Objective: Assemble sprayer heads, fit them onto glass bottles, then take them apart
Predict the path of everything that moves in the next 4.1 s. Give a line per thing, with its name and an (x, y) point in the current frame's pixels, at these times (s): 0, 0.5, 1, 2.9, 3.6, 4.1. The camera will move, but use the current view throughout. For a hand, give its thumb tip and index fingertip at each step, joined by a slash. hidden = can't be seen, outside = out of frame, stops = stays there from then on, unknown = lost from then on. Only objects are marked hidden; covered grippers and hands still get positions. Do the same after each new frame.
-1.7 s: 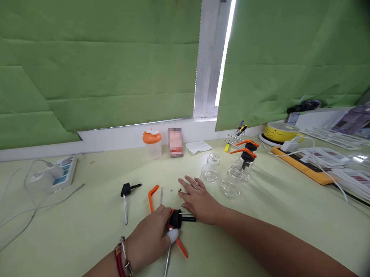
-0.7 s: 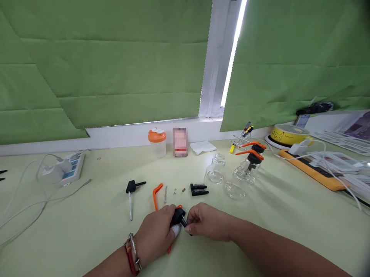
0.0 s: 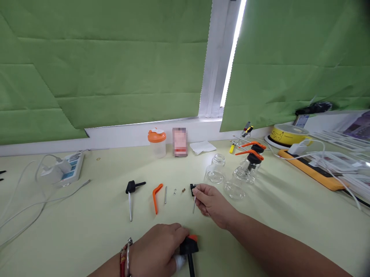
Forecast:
black sprayer head with metal nozzle: (188, 245) (173, 238) (177, 203) hidden (111, 192) (111, 192)
black sprayer head with metal nozzle: (254, 158) (254, 158) (254, 158) (282, 169) (169, 220) (164, 205)
clear glass bottle: (246, 174) (246, 174) (246, 174) (276, 209) (167, 252) (164, 240)
orange trigger lever: (193, 238) (177, 230) (159, 215) (153, 193) stops
orange trigger lever: (248, 152) (248, 152) (248, 152) (267, 158) (175, 206) (173, 202)
small metal rod: (194, 204) (168, 194) (169, 194) (169, 194) hidden hidden
black plastic pump tube: (250, 167) (250, 167) (250, 167) (275, 198) (166, 256) (164, 243)
left hand: (175, 255)/(187, 249) (159, 248)/(166, 246) (168, 211)/(166, 215) (136, 183)/(133, 170) (178, 242)/(182, 201) (172, 209)/(175, 198)
right hand: (192, 193)/(196, 200) (177, 204)/(173, 205) (176, 203)/(174, 197) (259, 181)/(250, 171) (195, 182)/(191, 193) (190, 191)/(195, 196)

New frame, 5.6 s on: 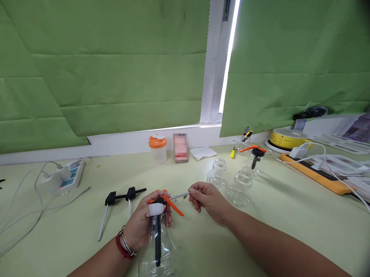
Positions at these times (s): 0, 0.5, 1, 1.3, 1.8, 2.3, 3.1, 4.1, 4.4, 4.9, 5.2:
black sprayer head with metal nozzle: (158, 205) (156, 204) (150, 201) (147, 197) (162, 227) (165, 225) (167, 225) (160, 210) (166, 217) (182, 215) (175, 222)
clear glass bottle: (158, 248) (151, 250) (157, 245) (172, 226) (200, 238) (202, 233) (204, 235) (261, 190) stops
orange trigger lever: (169, 202) (168, 200) (163, 194) (158, 184) (172, 210) (170, 204) (175, 203) (160, 189) (167, 191) (175, 229) (179, 235)
black plastic pump tube: (158, 246) (152, 245) (157, 237) (165, 220) (190, 234) (194, 230) (195, 232) (184, 200) (191, 206) (204, 215) (192, 216)
small brass nozzle tip: (190, 192) (192, 190) (184, 200) (186, 202) stops
left hand: (166, 208)/(170, 198) (160, 196)/(167, 197) (154, 193)/(160, 190) (147, 189)/(152, 181) (172, 222)/(171, 225) (170, 207)/(173, 217) (176, 210)/(175, 217) (159, 197)/(165, 206) (165, 200)/(168, 194) (179, 245)/(171, 200) unknown
right hand: (191, 191)/(191, 195) (196, 190)/(192, 193) (189, 201)/(186, 206) (190, 201)/(187, 215) (206, 237)/(197, 221) (218, 249)/(201, 210) (212, 267)/(202, 207) (255, 200)/(265, 187) (249, 212)/(258, 189) (208, 215)/(208, 229) (197, 218)/(194, 223)

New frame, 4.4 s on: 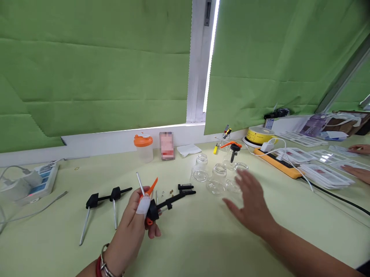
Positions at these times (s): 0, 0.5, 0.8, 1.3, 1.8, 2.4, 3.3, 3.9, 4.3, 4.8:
black sprayer head with metal nozzle: (152, 211) (166, 207) (161, 216) (160, 215) (160, 214) stops
orange trigger lever: (152, 187) (160, 221) (165, 226) (171, 233) (171, 231) (171, 231) stops
black plastic pump tube: (175, 199) (187, 205) (178, 209) (174, 208) stops
left hand: (150, 195)/(153, 190) (164, 234)/(157, 195) unknown
right hand: (226, 198)/(232, 178) (191, 204)/(190, 216) (182, 209)/(180, 214) (181, 208)/(173, 202) stops

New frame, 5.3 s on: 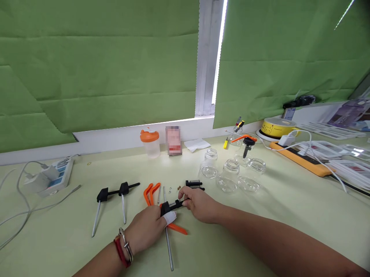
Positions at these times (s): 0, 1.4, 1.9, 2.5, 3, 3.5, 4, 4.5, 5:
black sprayer head with metal nozzle: (165, 209) (168, 215) stops
orange trigger lever: (176, 228) (177, 238) stops
black plastic pump tube: (180, 203) (202, 189) (203, 188) (207, 185) (198, 201) (198, 194) (194, 194) (194, 195) (197, 194)
left hand: (175, 212)/(159, 224) (175, 224)/(158, 231) (176, 223)/(158, 231) (175, 223)/(158, 230) (175, 223)/(158, 231) (174, 223)/(156, 229) (174, 223)/(157, 229) (174, 223)/(158, 231) (174, 223)/(158, 232)
right hand: (186, 203)/(180, 201) (197, 187)/(200, 193) (200, 184)/(204, 191) (203, 182)/(208, 190) (200, 208)/(201, 201) (195, 201)/(193, 187) (186, 199)/(184, 179) (187, 203)/(181, 183) (190, 197)/(184, 180)

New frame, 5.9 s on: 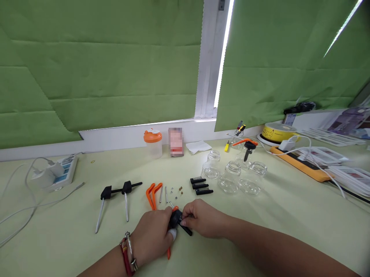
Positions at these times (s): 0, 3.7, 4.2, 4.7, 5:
black sprayer head with metal nozzle: (175, 219) (97, 191) stops
glass bottle with sprayer head: (245, 158) hidden (232, 191) (157, 251) (156, 248)
orange trigger lever: (170, 246) (146, 189) stops
small metal rod: (184, 219) (171, 203) stops
left hand: (170, 229)/(170, 225) (103, 175)/(96, 185) (166, 209)/(159, 179) (171, 231)/(177, 203) (163, 219)/(177, 204)

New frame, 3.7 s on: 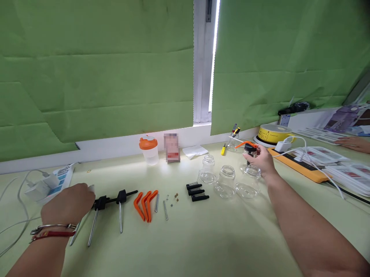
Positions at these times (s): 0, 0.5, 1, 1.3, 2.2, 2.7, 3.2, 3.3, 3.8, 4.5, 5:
glass bottle with sprayer head: hidden (223, 199) (148, 266) (147, 263) (142, 256) (141, 253) (142, 250) (142, 249) (171, 224) (158, 253) (159, 253)
left hand: (96, 186)/(89, 197) (156, 221)/(150, 190) (161, 244)/(169, 214) (153, 232)/(168, 214) (150, 212)/(165, 209) (147, 208)/(162, 205) (143, 204)/(158, 199) (143, 204)/(158, 197) (142, 216)/(148, 191) (150, 216)/(150, 204) (151, 215)/(152, 204)

